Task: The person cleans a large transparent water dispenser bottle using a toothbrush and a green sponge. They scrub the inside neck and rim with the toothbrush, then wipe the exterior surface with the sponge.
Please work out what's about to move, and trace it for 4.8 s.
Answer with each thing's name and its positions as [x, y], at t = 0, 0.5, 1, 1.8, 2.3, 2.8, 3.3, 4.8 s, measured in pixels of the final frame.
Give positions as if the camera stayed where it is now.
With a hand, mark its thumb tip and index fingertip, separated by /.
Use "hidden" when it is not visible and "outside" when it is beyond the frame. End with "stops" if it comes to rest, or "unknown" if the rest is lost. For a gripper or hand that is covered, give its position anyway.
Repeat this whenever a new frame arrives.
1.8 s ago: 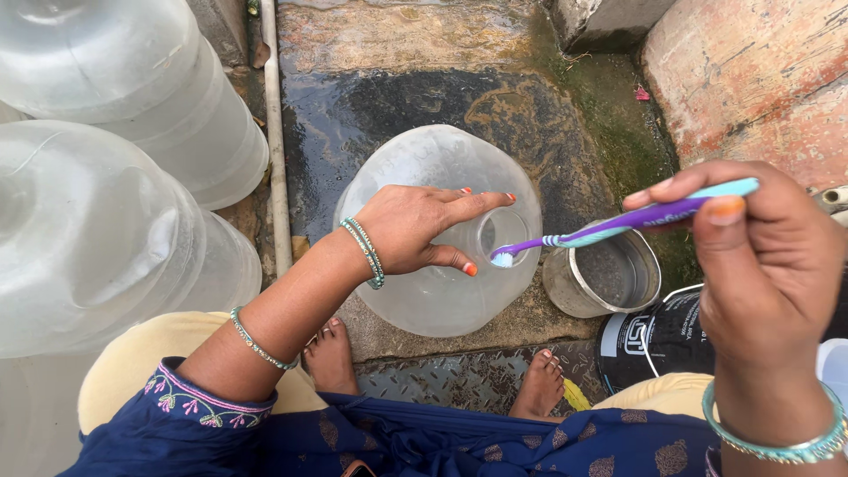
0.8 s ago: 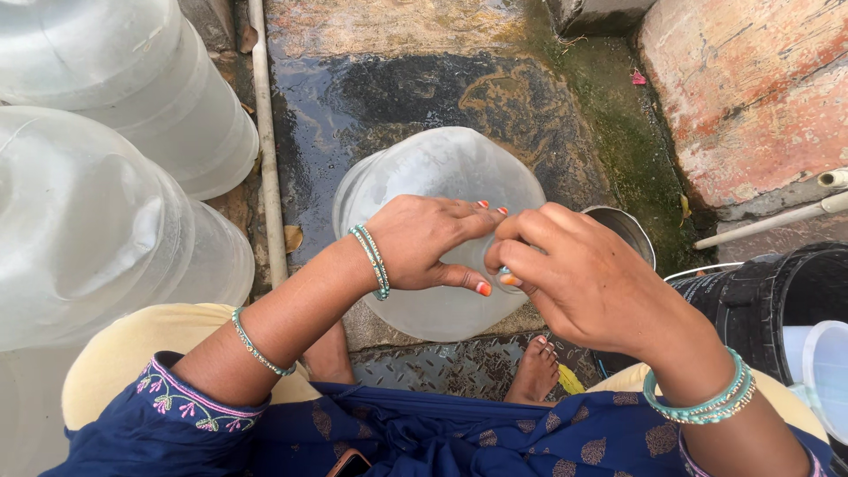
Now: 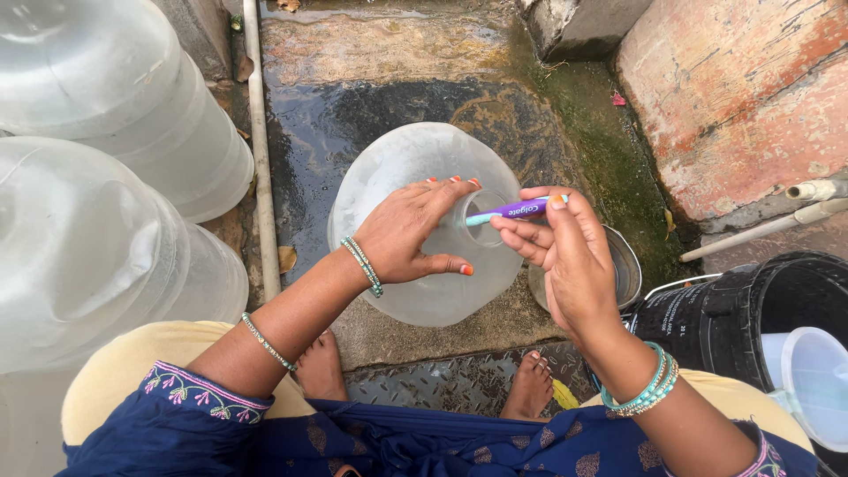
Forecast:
large transparent water bottle: [427, 225] [440, 244] [440, 236] [435, 231] [433, 231] [428, 227] [429, 228] [432, 237]
purple and teal toothbrush: [510, 212] [500, 244] [573, 258] [518, 248] [519, 244] [535, 248] [534, 235] [497, 246]
left hand: [472, 275]/[474, 186] [453, 291]/[485, 229] [476, 287]/[497, 216] [483, 278]/[485, 201] [480, 271]/[480, 195] [476, 254]/[468, 188] [477, 257]/[468, 189] [480, 277]/[472, 207]
right hand: [561, 201]/[529, 198] [522, 226]/[505, 237] [616, 241]/[592, 239] [543, 243]/[526, 230] [554, 241]/[533, 232] [580, 251]/[560, 243] [577, 234]/[549, 236] [521, 240]/[503, 240]

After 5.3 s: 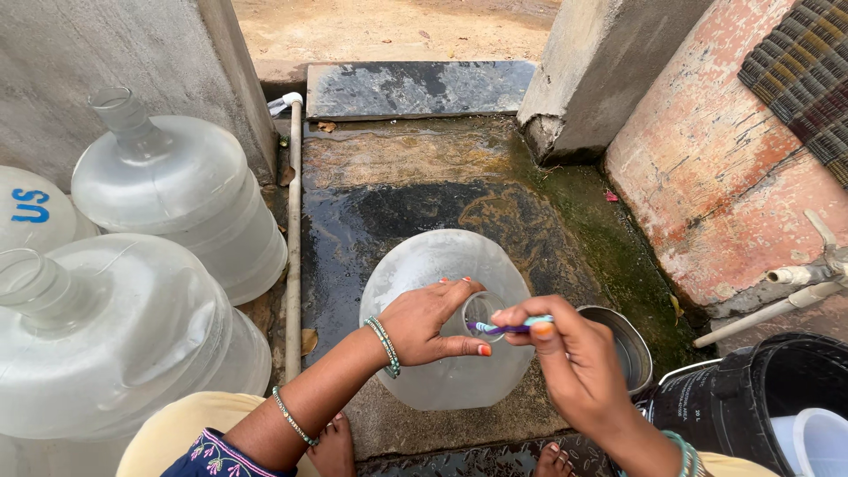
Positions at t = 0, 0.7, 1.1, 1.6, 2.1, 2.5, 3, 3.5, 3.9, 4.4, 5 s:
purple and teal toothbrush: [509, 327] [500, 323] [505, 333] [525, 340] [532, 356] [498, 328] [494, 331] [495, 331] [530, 331] [554, 341] [548, 336]
left hand: [486, 354]/[477, 291] [487, 360]/[480, 294] [490, 362]/[482, 298] [486, 348]/[476, 292] [488, 374]/[487, 303] [488, 349]/[493, 287] [465, 368]/[495, 312] [472, 363]/[498, 304] [470, 356]/[494, 300] [463, 352]/[485, 294] [463, 353]/[489, 298]
right hand: [539, 323]/[515, 322] [519, 312]/[504, 321] [533, 327]/[518, 334] [562, 351]/[546, 353] [561, 345]/[544, 352] [502, 323]/[496, 322] [507, 318]/[493, 318] [518, 322]/[504, 319] [571, 324]/[550, 324] [600, 329]/[573, 330] [585, 322]/[561, 316]

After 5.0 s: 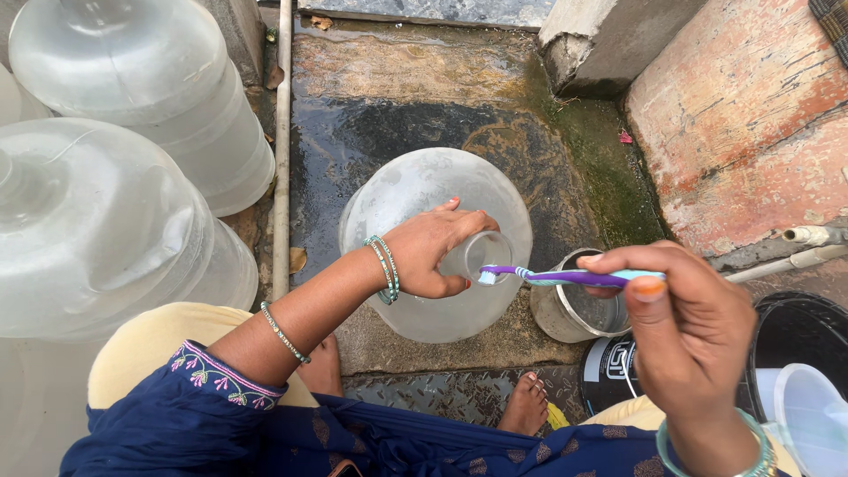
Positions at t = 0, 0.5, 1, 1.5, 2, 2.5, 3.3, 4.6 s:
purple and teal toothbrush: [570, 277] [574, 278] [531, 262] [507, 266] [501, 273] [503, 263] [546, 275] [524, 253]
left hand: [460, 286]/[495, 232] [449, 285]/[490, 234] [470, 290]/[497, 218] [461, 309]/[504, 234] [451, 325]/[505, 231] [462, 306]/[497, 222] [459, 290]/[486, 225] [463, 311]/[501, 210]
right hand: [617, 266]/[586, 256] [621, 263]/[589, 267] [560, 251]/[543, 250] [527, 257]/[512, 257] [520, 257]/[511, 260] [521, 249]/[514, 253] [571, 268]/[557, 270] [561, 239]/[543, 238]

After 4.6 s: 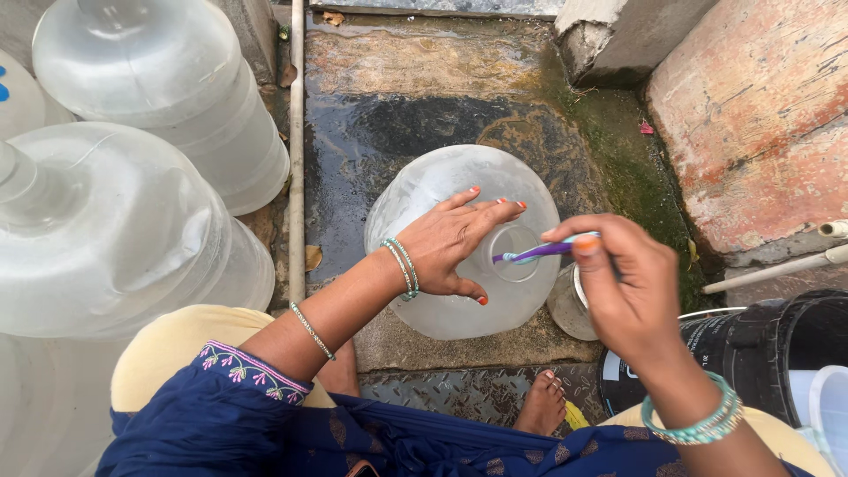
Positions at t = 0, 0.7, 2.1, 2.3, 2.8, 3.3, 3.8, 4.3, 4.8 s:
large transparent water bottle: [464, 241] [463, 242] [459, 240] [464, 241] [474, 263] [466, 241] [463, 259] stops
purple and teal toothbrush: [543, 250] [520, 249] [551, 229] [561, 233] [527, 296] [525, 250] [582, 274] [539, 275] [530, 278]
left hand: [480, 308]/[518, 205] [494, 299]/[509, 218] [519, 290]/[515, 213] [520, 286]/[519, 214] [507, 333]/[539, 263] [493, 285]/[517, 225] [478, 306]/[527, 263] [466, 303]/[524, 266] [468, 299]/[522, 262]
right hand: [583, 235]/[563, 234] [553, 222]/[535, 230] [608, 212]/[571, 216] [631, 227]/[595, 225] [556, 288]/[542, 282] [568, 235]/[543, 235] [639, 248]/[609, 245] [581, 254]/[560, 256] [573, 267]/[556, 268]

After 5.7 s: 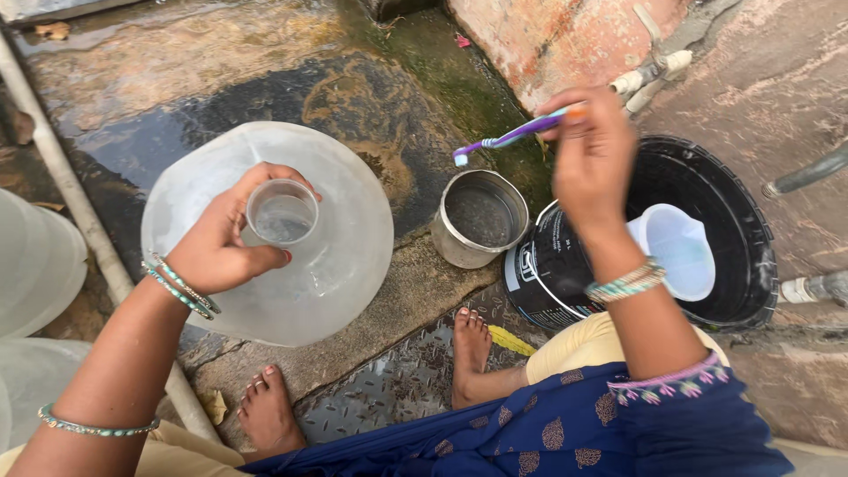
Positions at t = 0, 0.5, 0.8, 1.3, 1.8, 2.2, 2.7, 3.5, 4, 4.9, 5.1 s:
large transparent water bottle: [268, 233] [277, 238] [258, 241] [269, 210] [251, 225] [244, 213] [244, 218] [214, 233] [233, 245] [222, 251] [235, 251]
purple and teal toothbrush: [519, 133] [458, 230] stops
green scrub sponge: hidden hidden hidden [449, 219] [471, 238] [436, 156] [322, 198] [241, 245] [254, 144] [336, 200] [305, 160]
left hand: [286, 262]/[308, 198] [289, 280]/[311, 217] [271, 290]/[290, 229] [241, 154]/[292, 196] [253, 262]/[268, 186] [274, 208]/[227, 140] [281, 195]/[233, 141] [200, 174]/[159, 166] [222, 189]/[201, 171] [185, 203]/[175, 188] [214, 212]/[207, 197]
right hand: [567, 104]/[544, 113] [340, 283]/[325, 268] [336, 283]/[334, 254] [432, 216]/[433, 202] [457, 235]/[466, 226] [417, 140]/[414, 135] [295, 256]/[295, 212] [242, 284]/[226, 243] [199, 126]/[175, 113] [323, 133]/[285, 144] [320, 97]/[253, 118]

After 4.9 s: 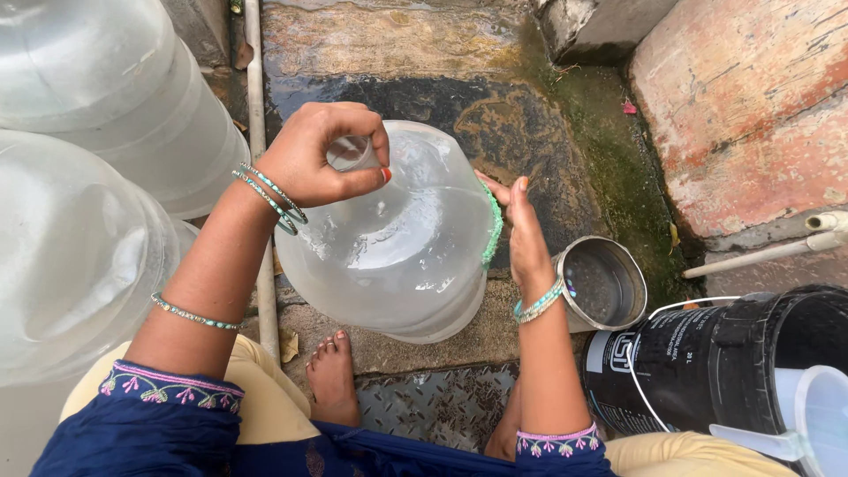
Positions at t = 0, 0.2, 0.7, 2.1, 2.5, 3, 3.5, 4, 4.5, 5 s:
large transparent water bottle: [388, 231] [399, 236] [381, 221] [347, 218] [365, 217] [359, 219] [371, 217] [381, 217] [400, 215] [416, 207]
green scrub sponge: [492, 223] [482, 177] [442, 257] [468, 305] [477, 239] [477, 242] [411, 257] [450, 171] [464, 159] [370, 238]
left hand: [380, 178]/[377, 163] [399, 196]/[398, 181] [352, 179]/[353, 163] [272, 153]/[277, 139] [290, 132]/[300, 127] [284, 128]/[295, 123] [310, 119]/[313, 118] [338, 116]/[335, 117] [378, 132]/[371, 129] [373, 130]/[364, 133]
right hand: [517, 161]/[464, 154] [529, 128]/[451, 123] [450, 268]/[451, 195] [492, 245]/[442, 249] [504, 195]/[471, 186] [483, 228]/[483, 192] [434, 272]/[441, 195] [486, 156]/[438, 121] [477, 138]/[451, 118] [343, 277]/[345, 213]

